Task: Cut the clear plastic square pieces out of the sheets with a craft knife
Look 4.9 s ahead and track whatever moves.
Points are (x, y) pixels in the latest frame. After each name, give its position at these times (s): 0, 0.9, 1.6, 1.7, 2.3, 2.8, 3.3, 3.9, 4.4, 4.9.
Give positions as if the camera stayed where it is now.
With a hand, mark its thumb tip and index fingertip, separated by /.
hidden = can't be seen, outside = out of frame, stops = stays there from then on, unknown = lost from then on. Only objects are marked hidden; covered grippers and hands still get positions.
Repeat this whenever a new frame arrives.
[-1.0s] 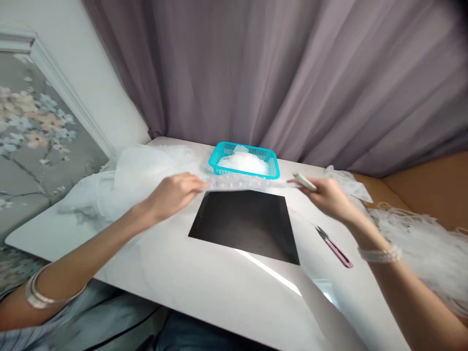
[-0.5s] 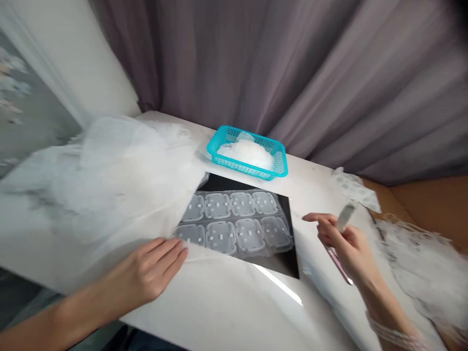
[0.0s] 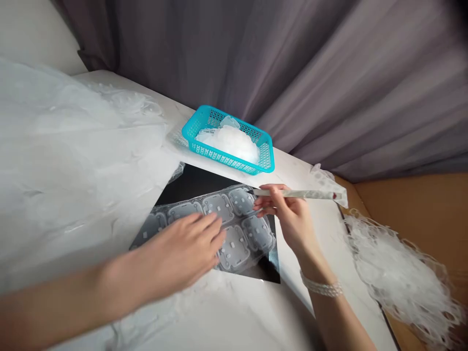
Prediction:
white-handled craft knife: (296, 194) (267, 214) (251, 239) (251, 241) (310, 209) (344, 239) (288, 260) (265, 255) (318, 235) (310, 255)
clear plastic sheet of molded squares: (218, 226) (208, 248) (208, 248) (208, 248) (208, 248) (208, 248) (209, 248) (207, 253) (211, 250) (211, 250)
clear plastic square piece: (242, 201) (238, 199) (238, 199) (238, 199) (260, 200) (259, 204) (223, 222) (222, 215) (220, 206) (225, 216)
left hand: (216, 256)/(225, 235) (227, 233)/(232, 210) (226, 232)/(229, 210) (226, 233)/(229, 209) (224, 230)/(233, 207) (233, 190)/(246, 217) (239, 221)/(241, 222) (235, 213)/(236, 222) (227, 189)/(242, 188) (228, 196)/(247, 193)
right hand: (274, 187)/(262, 191) (240, 206)/(234, 205) (237, 221)/(227, 212) (236, 219)/(227, 208) (285, 197)/(280, 194) (291, 212)/(281, 204) (244, 221)/(271, 227) (248, 213)/(265, 227) (269, 199)/(291, 213) (250, 212)/(283, 229)

